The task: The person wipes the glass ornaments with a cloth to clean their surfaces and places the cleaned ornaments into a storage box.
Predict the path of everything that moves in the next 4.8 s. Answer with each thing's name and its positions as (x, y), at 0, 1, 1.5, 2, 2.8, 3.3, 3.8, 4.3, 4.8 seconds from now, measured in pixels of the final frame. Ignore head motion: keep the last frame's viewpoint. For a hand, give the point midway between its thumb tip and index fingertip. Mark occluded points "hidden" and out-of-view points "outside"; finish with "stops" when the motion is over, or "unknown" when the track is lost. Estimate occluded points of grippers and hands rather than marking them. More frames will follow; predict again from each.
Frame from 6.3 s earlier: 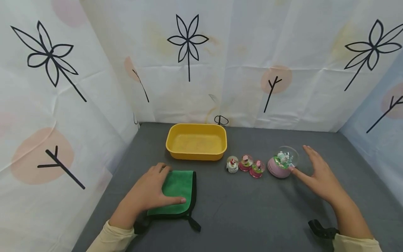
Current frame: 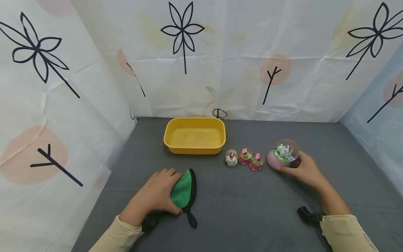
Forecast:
green cloth with black trim: (178, 190) (180, 189) (181, 186) (182, 184) (187, 179) (203, 174) (208, 169) (213, 159) (201, 152)
large snow globe with pink base: (283, 155) (289, 151) (294, 144) (293, 143) (249, 164) (234, 180) (234, 174) (234, 164) (223, 154)
left hand: (183, 195) (184, 192) (185, 190) (185, 186) (195, 178) (209, 168) (214, 156) (222, 151) (211, 144)
right hand: (281, 160) (289, 155) (292, 149) (293, 149) (254, 173) (237, 188) (237, 181) (239, 171) (225, 158)

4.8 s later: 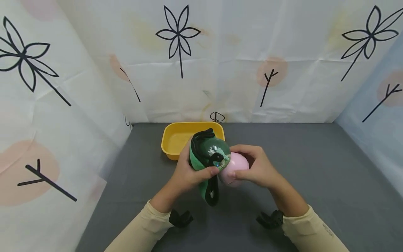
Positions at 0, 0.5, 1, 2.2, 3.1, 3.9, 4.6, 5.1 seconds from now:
green cloth with black trim: (203, 160) (201, 149) (200, 149) (207, 155) (207, 155) (204, 157) (206, 158) (208, 160)
large snow globe with pink base: (225, 160) (225, 146) (225, 147) (230, 152) (229, 149) (230, 151) (232, 154) (232, 155)
left hand: (213, 151) (208, 136) (209, 136) (218, 148) (217, 145) (216, 147) (218, 150) (220, 152)
right hand: (227, 164) (238, 148) (241, 153) (240, 156) (243, 140) (247, 155) (245, 159) (243, 158)

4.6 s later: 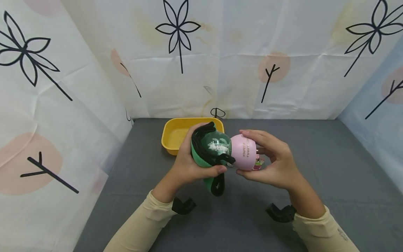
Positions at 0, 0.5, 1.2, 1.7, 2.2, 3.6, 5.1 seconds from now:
left hand: (216, 146) (217, 148) (218, 150) (221, 153) (217, 149) (212, 145) (212, 147)

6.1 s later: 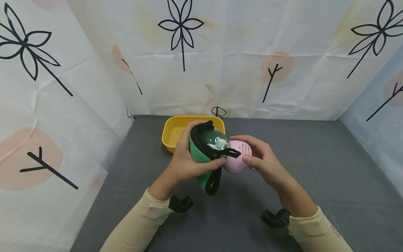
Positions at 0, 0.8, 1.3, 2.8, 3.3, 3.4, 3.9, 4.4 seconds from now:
left hand: (215, 142) (211, 139) (214, 142) (215, 150) (214, 152) (213, 150) (210, 147) (210, 146)
right hand: (233, 149) (232, 156) (232, 157) (236, 156) (236, 155) (236, 152) (240, 153) (231, 158)

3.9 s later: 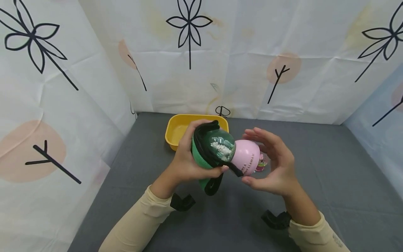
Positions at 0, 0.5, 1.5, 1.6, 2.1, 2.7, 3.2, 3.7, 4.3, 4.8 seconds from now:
large snow globe with pink base: (232, 151) (231, 151) (234, 155) (235, 155) (233, 158) (238, 160) (246, 155) (274, 138) (273, 143) (269, 151)
right hand: (248, 154) (238, 159) (238, 164) (239, 164) (238, 162) (245, 158) (257, 155) (276, 137) (266, 134) (267, 135)

